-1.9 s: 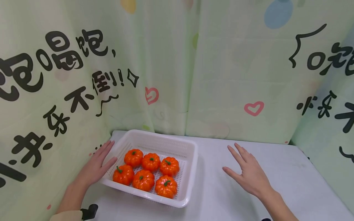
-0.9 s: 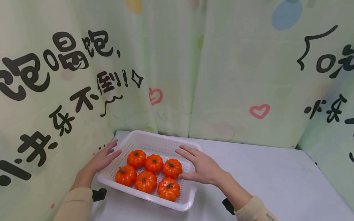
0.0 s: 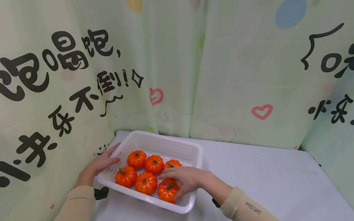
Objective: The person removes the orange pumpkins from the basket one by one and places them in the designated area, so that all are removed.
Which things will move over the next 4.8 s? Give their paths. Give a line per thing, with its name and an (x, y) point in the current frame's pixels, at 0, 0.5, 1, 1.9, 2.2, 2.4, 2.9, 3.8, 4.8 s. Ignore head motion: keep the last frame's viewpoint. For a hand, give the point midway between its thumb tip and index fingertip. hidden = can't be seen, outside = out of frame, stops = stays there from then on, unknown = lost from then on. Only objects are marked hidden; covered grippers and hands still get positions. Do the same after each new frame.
small orange pumpkin: (168, 191) (167, 192) (167, 191) (195, 156) (211, 152) (218, 154) (221, 161) (217, 165) (219, 164)
right hand: (171, 187) (171, 192) (171, 192) (195, 157) (210, 152) (217, 153) (221, 161) (215, 164) (211, 147)

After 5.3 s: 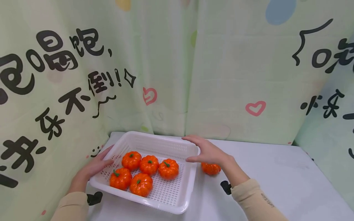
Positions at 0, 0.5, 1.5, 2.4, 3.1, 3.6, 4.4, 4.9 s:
small orange pumpkin: (168, 169) (168, 169) (167, 169) (170, 157) (195, 138) (217, 141) (231, 161) (231, 165)
right hand: (189, 148) (175, 156) (171, 169) (173, 158) (197, 139) (218, 142) (231, 161) (232, 165)

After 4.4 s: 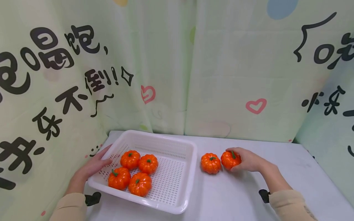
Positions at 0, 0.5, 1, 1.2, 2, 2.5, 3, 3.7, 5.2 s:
small orange pumpkin: (231, 160) (231, 164) (230, 164) (229, 167) stops
right hand: (231, 160) (232, 163) (231, 162) (231, 161) (217, 142) (195, 133) (174, 136) (154, 148) (149, 165)

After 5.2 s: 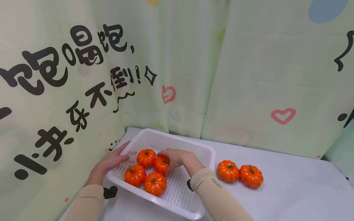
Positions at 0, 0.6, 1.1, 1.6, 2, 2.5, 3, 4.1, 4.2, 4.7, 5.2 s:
small orange pumpkin: (161, 165) (165, 159) (177, 146) (201, 142) (226, 142) (253, 150) (271, 163) (279, 180) (279, 181) (280, 181) (280, 184)
right hand: (166, 164) (169, 158) (180, 146) (203, 141) (227, 141) (251, 148) (267, 161) (274, 176) (274, 176) (274, 177) (277, 174)

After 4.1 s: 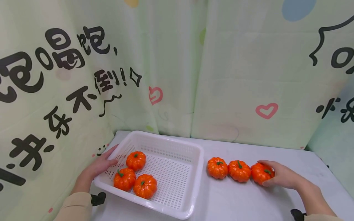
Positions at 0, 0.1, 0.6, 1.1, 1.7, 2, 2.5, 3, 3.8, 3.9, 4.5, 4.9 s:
right hand: (261, 170) (261, 171) (261, 172) (264, 168) (253, 155) (239, 148) (217, 140) (195, 135) (163, 142) (159, 145) (149, 161) (148, 172)

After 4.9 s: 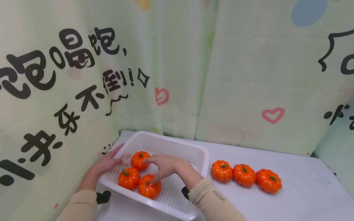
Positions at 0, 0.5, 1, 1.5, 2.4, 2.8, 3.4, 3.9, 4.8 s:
small orange pumpkin: (149, 187) (149, 187) (148, 187) (147, 187) (154, 167) (164, 157) (187, 149) (206, 149) (224, 174)
right hand: (152, 172) (151, 180) (151, 187) (152, 187) (158, 167) (166, 157) (188, 148) (208, 148) (223, 171)

